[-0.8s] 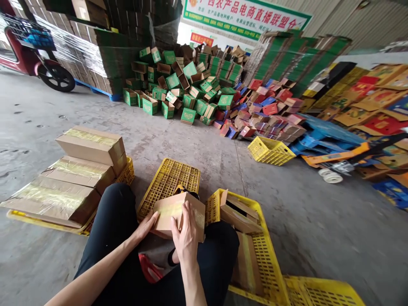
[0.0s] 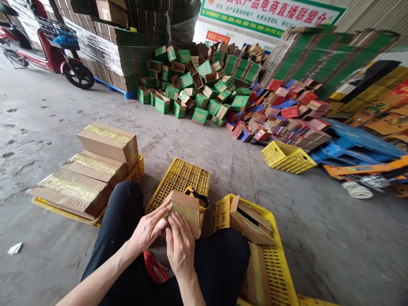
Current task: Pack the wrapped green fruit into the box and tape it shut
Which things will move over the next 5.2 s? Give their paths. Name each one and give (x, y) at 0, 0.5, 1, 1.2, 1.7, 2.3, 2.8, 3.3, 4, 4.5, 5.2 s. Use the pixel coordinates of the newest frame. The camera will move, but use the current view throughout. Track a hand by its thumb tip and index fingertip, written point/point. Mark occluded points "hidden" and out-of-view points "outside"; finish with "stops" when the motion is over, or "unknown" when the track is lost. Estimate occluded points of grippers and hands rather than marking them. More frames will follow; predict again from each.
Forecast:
brown taped cardboard box: (182, 218) (174, 217) (174, 216) (174, 216) (174, 216) (173, 215) (173, 214) (173, 214) (173, 213) (173, 213) (171, 217)
left hand: (165, 219)/(172, 206) (171, 228)/(170, 207) (182, 236)/(178, 202) (180, 234)/(175, 199) (178, 243)/(177, 201) (169, 237)/(173, 218) (170, 236)/(174, 218) (170, 235)/(171, 220) (169, 235)/(169, 221) (167, 236)/(170, 219) (162, 229)/(156, 205)
right hand: (171, 229)/(168, 216) (182, 223)/(188, 207) (183, 219)/(182, 207) (184, 216)/(183, 205) (187, 224)/(189, 208) (180, 233)/(185, 219) (180, 233)/(183, 222) (176, 233)/(178, 219) (167, 232)/(173, 217) (166, 234)/(171, 214) (189, 237)/(184, 219)

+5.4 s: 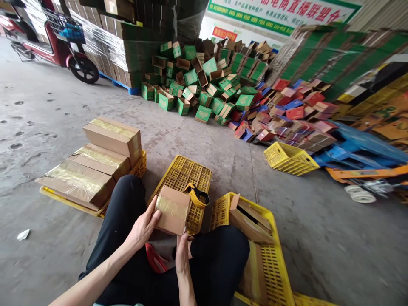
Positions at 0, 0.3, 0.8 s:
left hand: (158, 211)/(155, 195) (159, 203)/(162, 196) (157, 199)/(161, 200)
right hand: (183, 233)/(181, 217) (168, 228)/(188, 208) (158, 212)/(162, 199)

